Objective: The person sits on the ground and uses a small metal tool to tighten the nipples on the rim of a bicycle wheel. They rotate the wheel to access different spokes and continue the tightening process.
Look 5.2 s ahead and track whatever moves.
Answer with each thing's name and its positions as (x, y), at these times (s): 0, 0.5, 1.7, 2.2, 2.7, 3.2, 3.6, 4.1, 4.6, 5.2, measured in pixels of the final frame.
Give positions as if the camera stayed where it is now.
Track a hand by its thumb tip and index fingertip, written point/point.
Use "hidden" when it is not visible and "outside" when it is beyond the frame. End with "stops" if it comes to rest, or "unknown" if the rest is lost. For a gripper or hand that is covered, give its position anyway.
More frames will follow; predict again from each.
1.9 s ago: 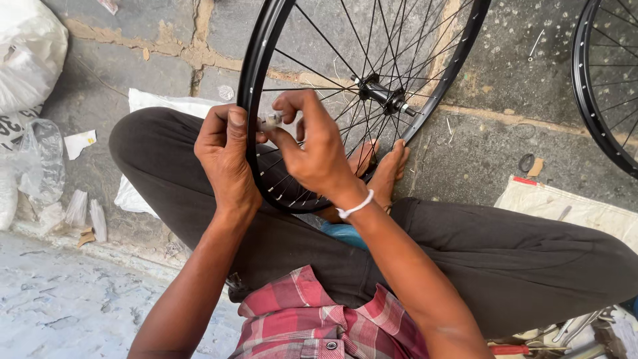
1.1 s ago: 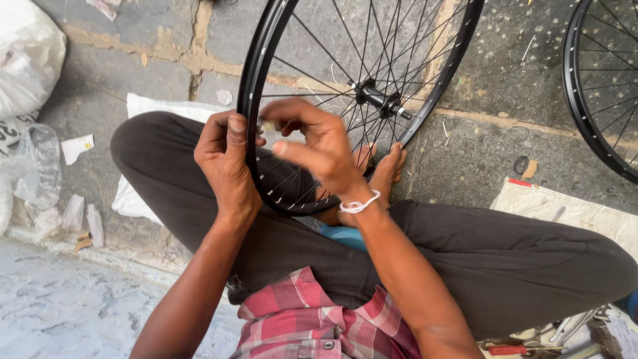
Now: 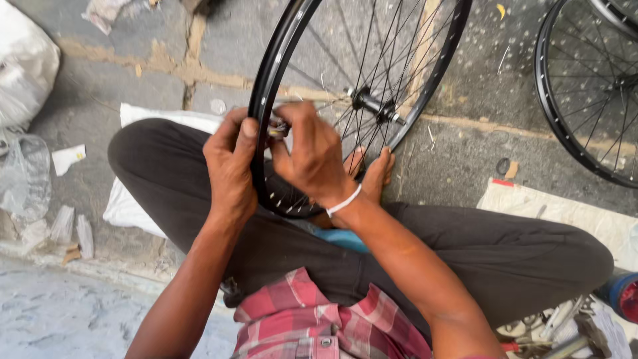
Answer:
small round metal spoke wrench: (277, 129) (279, 133) (275, 143) (281, 140) (279, 139) (278, 135) (280, 134) (272, 133) (277, 133) (277, 136)
right hand: (273, 143)/(281, 128) (272, 144)/(281, 129) (273, 160)/(267, 141) (285, 151)/(288, 110) (288, 149)/(294, 120) (275, 160)/(268, 120) (279, 156)/(288, 140) (284, 168)/(280, 123) (280, 152)/(284, 132) (280, 145)/(281, 117)

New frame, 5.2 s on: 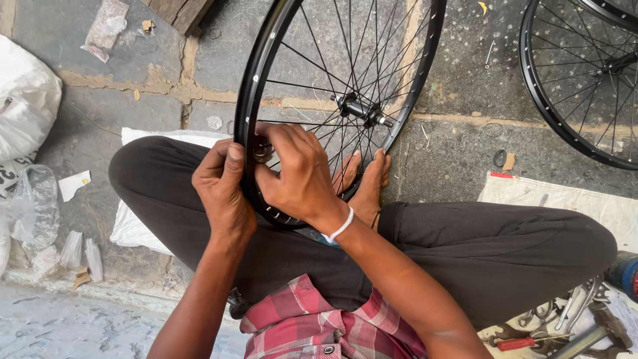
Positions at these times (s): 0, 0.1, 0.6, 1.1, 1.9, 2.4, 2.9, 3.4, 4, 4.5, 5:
small round metal spoke wrench: (262, 151) (259, 144) (265, 152) (308, 135) (271, 159) (269, 160) (270, 154) (269, 158) (255, 131) (257, 131) (262, 136)
left hand: (237, 147)/(248, 145) (235, 150)/(247, 143) (241, 155)/(260, 147) (241, 127)/(253, 155) (242, 151)/(252, 154) (248, 158)/(258, 155) (246, 160)/(266, 159) (240, 145)/(260, 148) (226, 122)/(240, 127) (227, 123)/(237, 122) (235, 124)/(247, 126)
right hand: (266, 159)/(264, 131) (265, 168)/(262, 139) (266, 159)/(275, 148) (296, 150)/(309, 124) (282, 164)/(284, 122) (269, 181)/(273, 166) (274, 169)/(283, 147) (266, 163)/(273, 148) (269, 150)/(256, 123) (264, 133)/(265, 101) (264, 153)/(259, 137)

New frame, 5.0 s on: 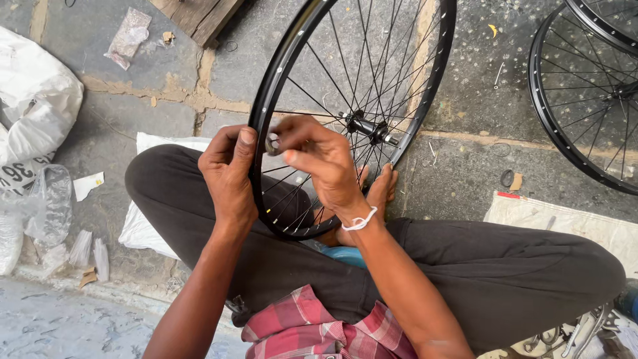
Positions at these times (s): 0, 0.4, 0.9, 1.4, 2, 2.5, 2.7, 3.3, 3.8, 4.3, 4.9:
black spoked bicycle wheel: (364, 127) (359, 126) (361, 127) (351, 137) (345, 125) (348, 125) (350, 130) (349, 123) (354, 127) (363, 124) (364, 121)
small round metal spoke wrench: (273, 144) (269, 141) (277, 135) (275, 148) (275, 144) (273, 145) (284, 153) (281, 145) (281, 147) (281, 141) (295, 135)
left hand: (248, 131)/(259, 134) (249, 132)/(260, 134) (251, 134)/(266, 130) (229, 105)/(255, 124) (249, 132)/(264, 144) (252, 135)/(261, 139) (257, 137)/(265, 137) (259, 139)/(267, 138) (258, 139)/(268, 142) (254, 140)/(265, 144) (248, 128)/(255, 154)
right hand: (275, 160)/(270, 144) (275, 155)/(278, 141) (272, 149)/(287, 131) (272, 154)/(272, 135) (286, 164)/(278, 131) (270, 160)/(278, 129) (278, 145)/(276, 128) (275, 147)/(288, 133) (284, 154)/(279, 132) (277, 164)/(279, 139) (290, 141)/(296, 118)

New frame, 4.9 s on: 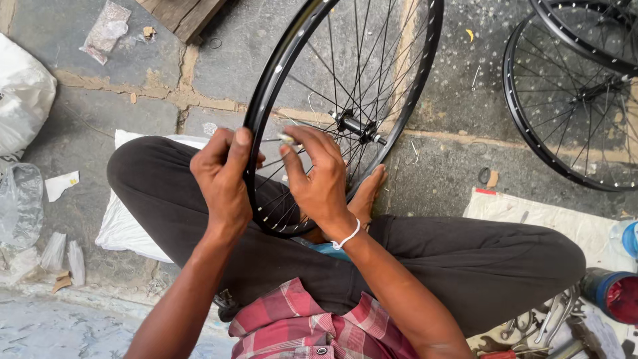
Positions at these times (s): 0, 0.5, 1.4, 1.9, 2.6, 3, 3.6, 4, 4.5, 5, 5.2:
black spoked bicycle wheel: (354, 126) (359, 126) (356, 128) (356, 121) (357, 121) (354, 123) (353, 127) (358, 122) (355, 125) (344, 125) (334, 145)
small round metal spoke wrench: (288, 139) (266, 157) (265, 151) (265, 139) (262, 141) (260, 144) (263, 147) (271, 142) (270, 150) (272, 144) (286, 164)
left hand: (242, 132)/(249, 158) (241, 150)/(252, 152) (235, 146)/(248, 152) (238, 143)/(251, 143) (233, 140)/(241, 141) (234, 142)/(244, 139) (244, 144)/(257, 139) (244, 145)/(253, 137) (248, 142)/(262, 144) (245, 138)/(253, 141) (260, 130)/(255, 168)
right hand: (283, 145)/(289, 122) (268, 167)/(266, 141) (266, 159)/(271, 143) (263, 149)/(272, 141) (263, 150)/(266, 139) (267, 163)/(269, 142) (263, 165)/(268, 150) (265, 155)/(276, 141) (267, 156)/(277, 146) (266, 156)/(270, 128) (279, 175)/(291, 162)

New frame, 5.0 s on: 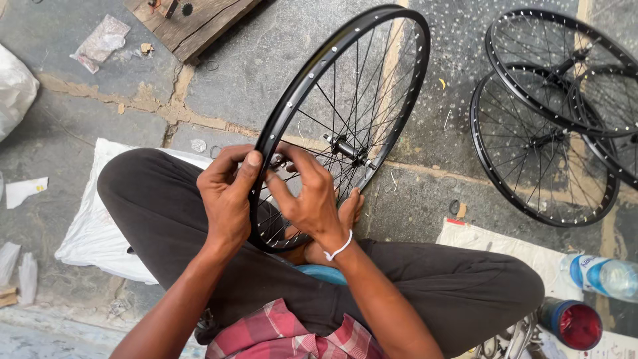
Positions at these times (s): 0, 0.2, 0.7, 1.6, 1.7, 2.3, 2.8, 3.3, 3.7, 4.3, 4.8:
black spoked bicycle wheel: (347, 149) (334, 166) (344, 151) (347, 152) (347, 151) (349, 155) (342, 155) (350, 155) stops
small round metal spoke wrench: (277, 161) (288, 180) (271, 177) (274, 178) (274, 176) (280, 179) (294, 163) (271, 161) stops
left hand: (255, 153)/(260, 156) (266, 146)/(255, 181) (249, 165)/(256, 173) (253, 165)/(260, 172) (255, 168)/(262, 177) (261, 170)/(275, 174) (258, 140)/(262, 166) (251, 150)/(256, 156) (247, 148)/(252, 149) (247, 148)/(253, 153) (255, 151)/(261, 150)
right hand: (270, 171)/(277, 145) (281, 190)/(293, 178) (276, 184)/(274, 171) (273, 191)/(273, 161) (270, 192)/(277, 176) (276, 189)/(282, 182) (289, 176)/(304, 161) (268, 165)/(274, 146) (279, 158)/(277, 131) (265, 163)/(274, 144) (263, 175)/(265, 146)

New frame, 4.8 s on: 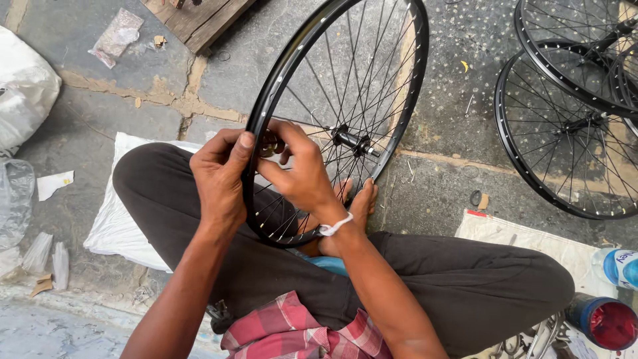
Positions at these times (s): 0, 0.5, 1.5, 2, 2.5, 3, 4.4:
black spoked bicycle wheel: (349, 140) (329, 153) (341, 140) (345, 146) (348, 139) (348, 140) (335, 145)
small round metal spoke wrench: (269, 145) (299, 150) (282, 154) (286, 162) (291, 157) (294, 142) (310, 151)
left hand: (251, 138)/(258, 137) (241, 114)/(258, 150) (261, 156)/(270, 156) (265, 152)/(275, 146) (263, 151)/(273, 150) (259, 140)/(264, 164) (267, 116)/(273, 149)
right hand: (261, 162)/(263, 133) (289, 161)/(305, 146) (279, 170)/(289, 149) (291, 170)/(291, 161) (284, 163)/(290, 151) (293, 157)/(299, 138) (300, 167)/(320, 152)

